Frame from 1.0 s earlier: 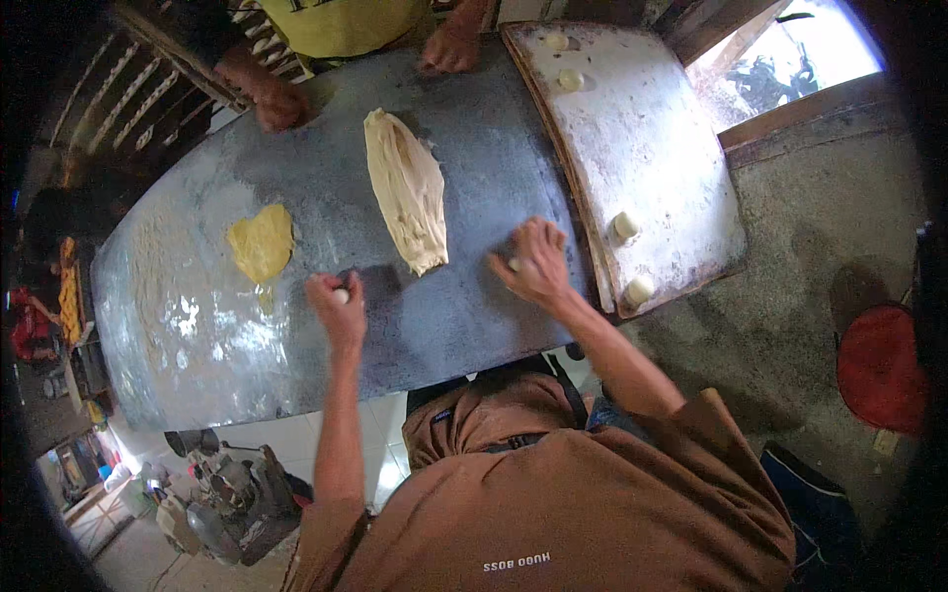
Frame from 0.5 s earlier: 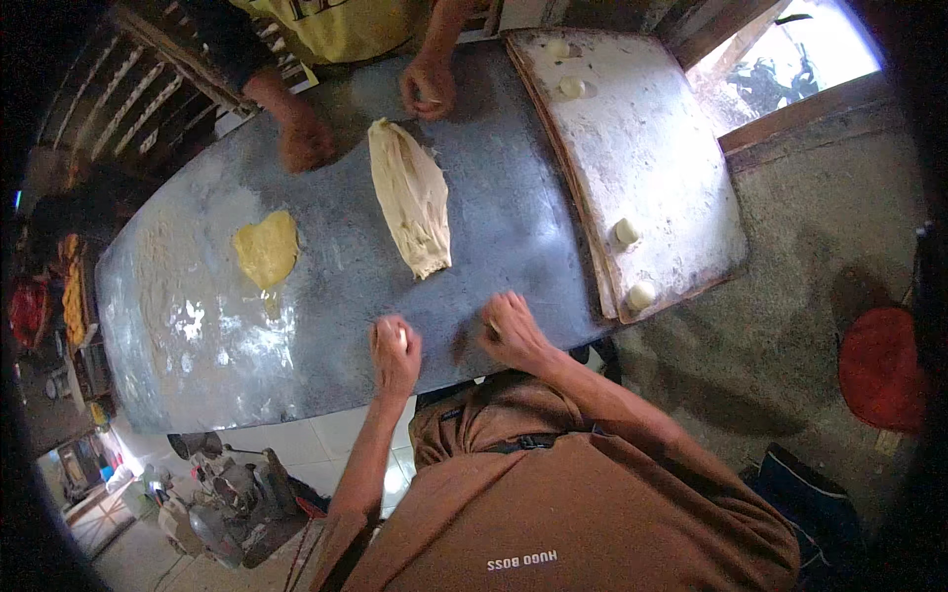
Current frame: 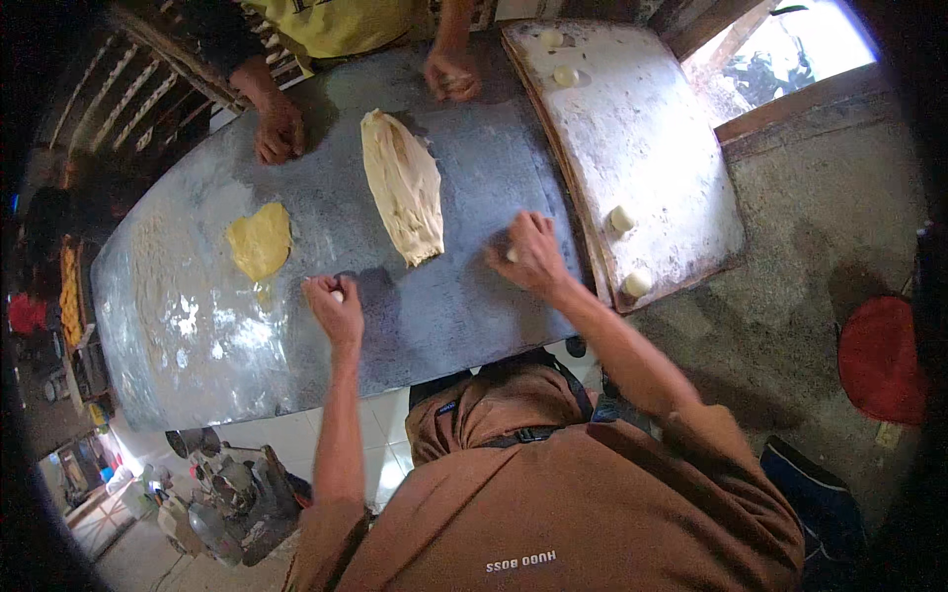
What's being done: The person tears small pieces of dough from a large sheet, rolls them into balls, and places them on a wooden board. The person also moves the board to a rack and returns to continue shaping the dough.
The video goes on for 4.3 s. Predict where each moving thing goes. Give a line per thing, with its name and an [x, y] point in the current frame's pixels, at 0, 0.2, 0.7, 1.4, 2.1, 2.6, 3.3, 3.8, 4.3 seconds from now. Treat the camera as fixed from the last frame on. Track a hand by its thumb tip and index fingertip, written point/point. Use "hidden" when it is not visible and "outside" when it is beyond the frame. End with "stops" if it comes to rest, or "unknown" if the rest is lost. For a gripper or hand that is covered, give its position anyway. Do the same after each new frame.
small dough ball: [338, 296] [355, 330] [352, 335] [661, 226] stops
small dough ball: [512, 255] [517, 300] [588, 290] [693, 276] [678, 272] stops
small torn dough piece: hidden hidden hidden hidden hidden hidden [402, 304] [383, 318] [372, 327]
small torn dough piece: hidden hidden hidden hidden hidden hidden hidden [468, 298] [510, 306]
left hand: [345, 282]/[335, 282] [354, 311]/[346, 312] [359, 348]/[362, 330] [662, 239]/[682, 200] [426, 292]/[391, 274] [452, 312]/[438, 301] [416, 248]/[425, 246] [411, 364]/[419, 345] [385, 327]/[366, 323]
right hand: [498, 263]/[517, 245] [504, 294]/[515, 280] [509, 296]/[515, 287] [672, 275]/[718, 264] [656, 283]/[701, 254] [421, 249]/[411, 267] [405, 353]/[373, 261] [472, 336]/[464, 282] [499, 320]/[504, 297]

